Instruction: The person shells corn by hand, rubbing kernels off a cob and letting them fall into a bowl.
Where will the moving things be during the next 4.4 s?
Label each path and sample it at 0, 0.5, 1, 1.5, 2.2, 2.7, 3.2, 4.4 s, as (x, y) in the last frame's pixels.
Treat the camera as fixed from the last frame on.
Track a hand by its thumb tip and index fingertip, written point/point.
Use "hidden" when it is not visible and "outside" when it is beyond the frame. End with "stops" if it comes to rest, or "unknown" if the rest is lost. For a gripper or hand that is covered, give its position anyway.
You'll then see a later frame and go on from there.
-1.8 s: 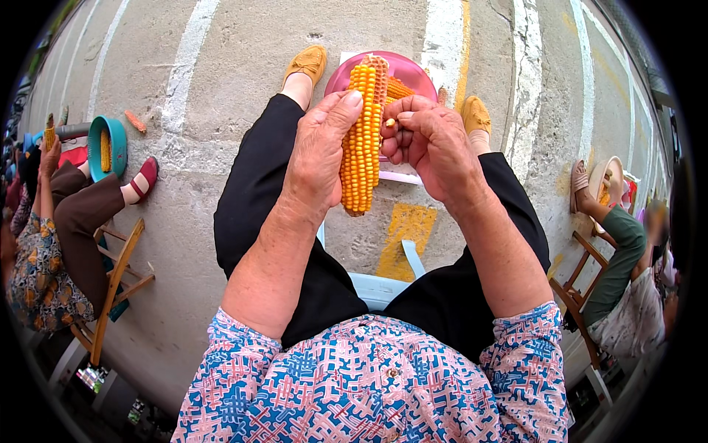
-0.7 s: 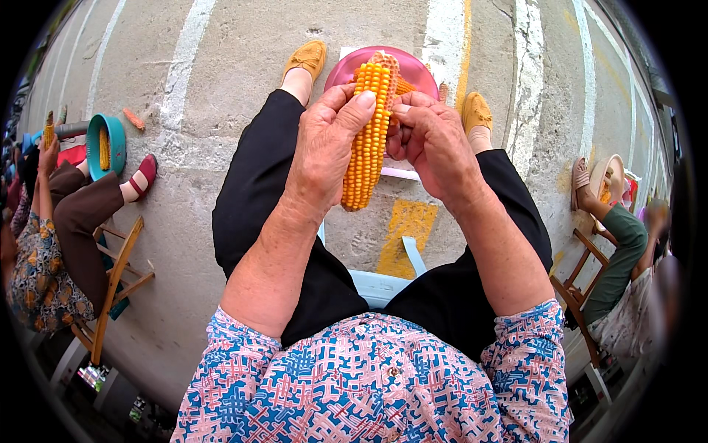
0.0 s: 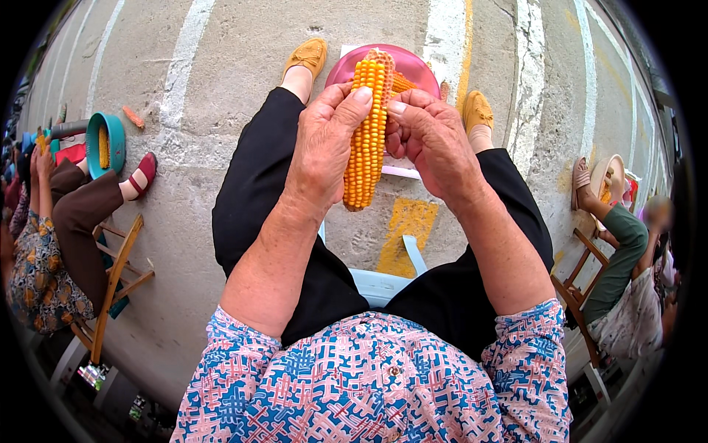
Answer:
partly shelled yellow corn cob: (367, 130) (367, 130) (364, 130) (338, 117) (326, 113) (337, 114) (352, 121) (364, 125)
left hand: (365, 89)/(379, 90) (364, 87)/(380, 90) (349, 86)/(371, 86) (308, 74)/(332, 75) (292, 74)/(314, 69) (307, 73)/(332, 70) (339, 79)/(358, 70) (356, 88)/(372, 81)
right hand: (395, 101)/(389, 113) (403, 102)/(391, 111) (396, 106)/(390, 112) (413, 108)/(410, 108) (412, 103)/(413, 115) (405, 100)/(399, 97) (389, 101)/(377, 109) (395, 100)/(387, 116)

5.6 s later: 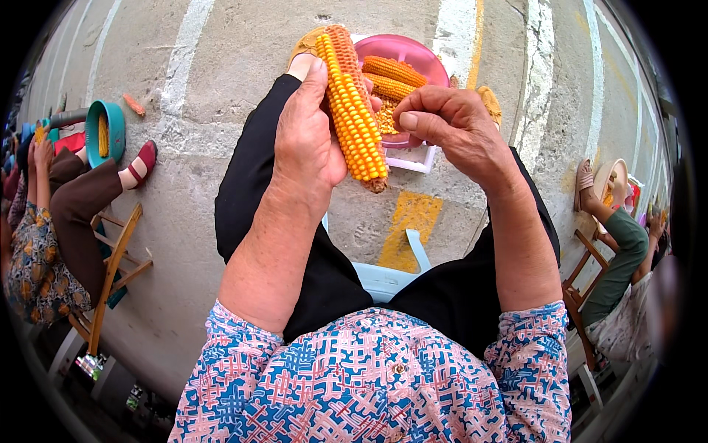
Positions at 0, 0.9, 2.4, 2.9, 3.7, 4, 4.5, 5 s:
left hand: (311, 64)/(349, 63) (323, 64)/(358, 66) (317, 61)/(349, 63) (326, 63)/(358, 65) (318, 63)/(347, 64) (318, 62)/(347, 63) (325, 63)/(356, 61) (328, 63)/(360, 66)
right hand: (401, 121)/(400, 121) (384, 146)/(383, 146) (389, 135)/(386, 127) (384, 138)/(381, 136) (394, 129)/(391, 127) (408, 115)/(405, 113) (385, 135)/(384, 132) (388, 135)/(386, 131)

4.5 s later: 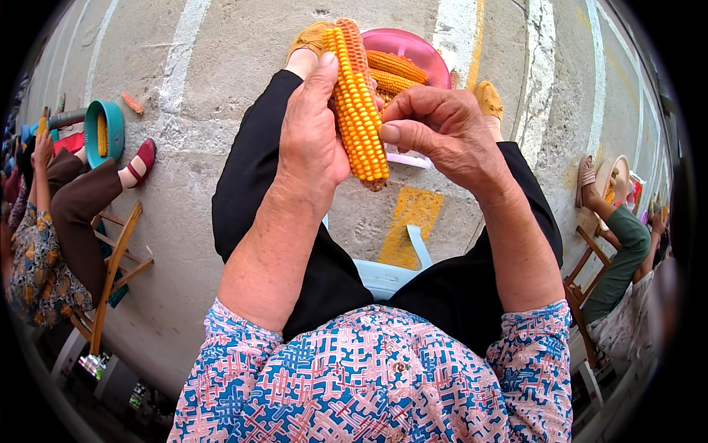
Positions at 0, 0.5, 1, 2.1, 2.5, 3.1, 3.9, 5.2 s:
partly shelled yellow corn cob: (355, 104) (358, 106) (361, 110) (332, 87) (348, 84) (334, 118) (349, 207) (356, 213)
left hand: (323, 57)/(355, 56) (326, 58)/(359, 60) (328, 60)/(362, 60) (302, 48)/(334, 53) (331, 46)/(353, 56) (329, 82)/(351, 89) (344, 173)/(364, 183) (349, 176)/(368, 187)
right hand: (385, 131)/(384, 127) (388, 131)/(386, 127) (390, 129)/(391, 123) (435, 129)/(432, 128) (451, 196)/(453, 171) (408, 243)/(448, 183) (397, 229)/(395, 222) (403, 215)/(389, 223)

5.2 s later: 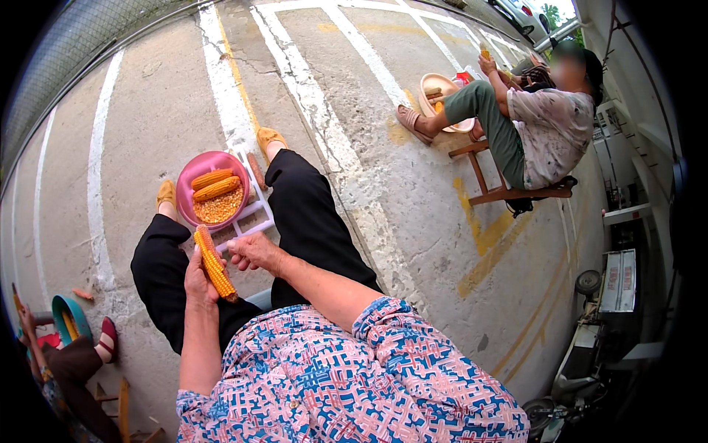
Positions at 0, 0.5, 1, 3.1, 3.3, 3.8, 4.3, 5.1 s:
partly shelled yellow corn cob: (215, 265) (212, 265) (210, 266) (232, 268) (232, 268) (224, 267) (214, 266) (221, 267)
left hand: (195, 244)/(210, 245) (195, 245)/(209, 246) (192, 246)/(207, 244) (223, 245)/(229, 244) (224, 245)/(230, 245) (208, 244)/(219, 244) (192, 247)/(206, 243) (202, 245)/(215, 242)
right hand: (228, 242)/(232, 256) (230, 243)/(235, 256) (228, 247)/(234, 258) (236, 256)/(240, 261) (238, 256)/(240, 261) (241, 250)/(241, 253) (229, 205)/(230, 205) (228, 248)/(232, 258)

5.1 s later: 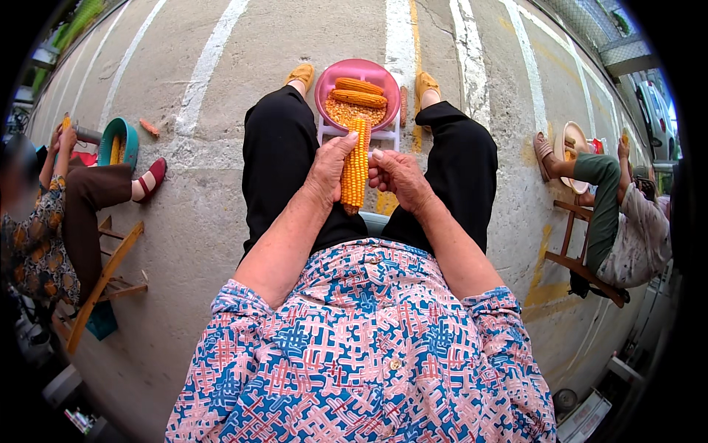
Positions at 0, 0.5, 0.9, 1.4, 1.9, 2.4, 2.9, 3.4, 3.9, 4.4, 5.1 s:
partly shelled yellow corn cob: (355, 165) (358, 169) (358, 168) (355, 166) (351, 163) (350, 162) (355, 163) (357, 167) (359, 166) (360, 166) (331, 148)
left hand: (353, 133)/(363, 139) (362, 138)/(368, 145) (363, 139)/(368, 146) (353, 133)/(362, 140) (344, 132)/(355, 139) (339, 131)/(354, 135) (350, 131)/(360, 137) (360, 136)/(365, 142) (363, 137)/(365, 142) (362, 136)/(365, 144) (318, 116)/(334, 119)
right hand: (377, 152)/(372, 164) (374, 156)/(375, 166) (376, 158)/(376, 166) (382, 156)/(380, 163) (400, 136)/(398, 138) (396, 144)/(391, 148) (376, 148)/(370, 160) (373, 153)/(375, 166) (377, 154)/(373, 167) (376, 156)/(374, 166) (419, 135)/(414, 138)

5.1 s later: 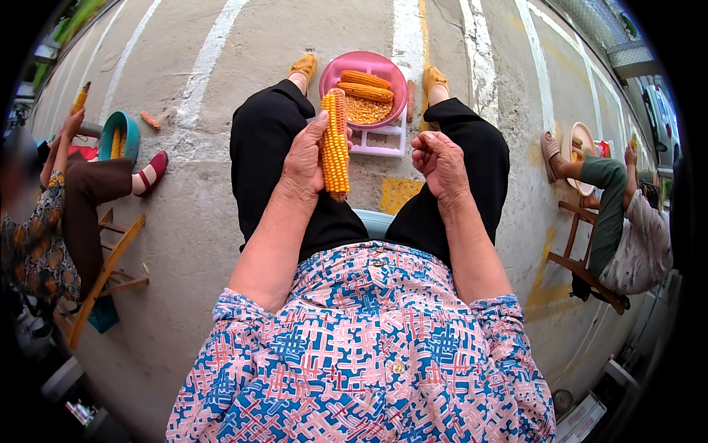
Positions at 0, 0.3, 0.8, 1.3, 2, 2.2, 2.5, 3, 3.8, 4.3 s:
partly shelled yellow corn cob: (335, 145) (325, 136) (302, 81) (282, 63) (288, 67) (293, 71) (304, 73) (326, 74) (362, 156) (363, 166)
left hand: (322, 112)/(339, 115) (307, 105)/(329, 106) (280, 52)/(306, 53) (261, 48)/(291, 46) (267, 51)/(295, 51) (272, 52)/(296, 51) (285, 51)/(304, 52) (308, 48)/(326, 53) (357, 124)/(367, 127) (368, 149)/(370, 137)
right hand: (428, 133)/(422, 137) (441, 136)/(437, 138) (398, 143)/(397, 147) (381, 146)/(386, 147) (385, 143)/(390, 149) (406, 140)/(405, 147) (385, 111)/(387, 123) (382, 116)/(378, 123) (382, 143)/(377, 157) (381, 155)/(380, 168)

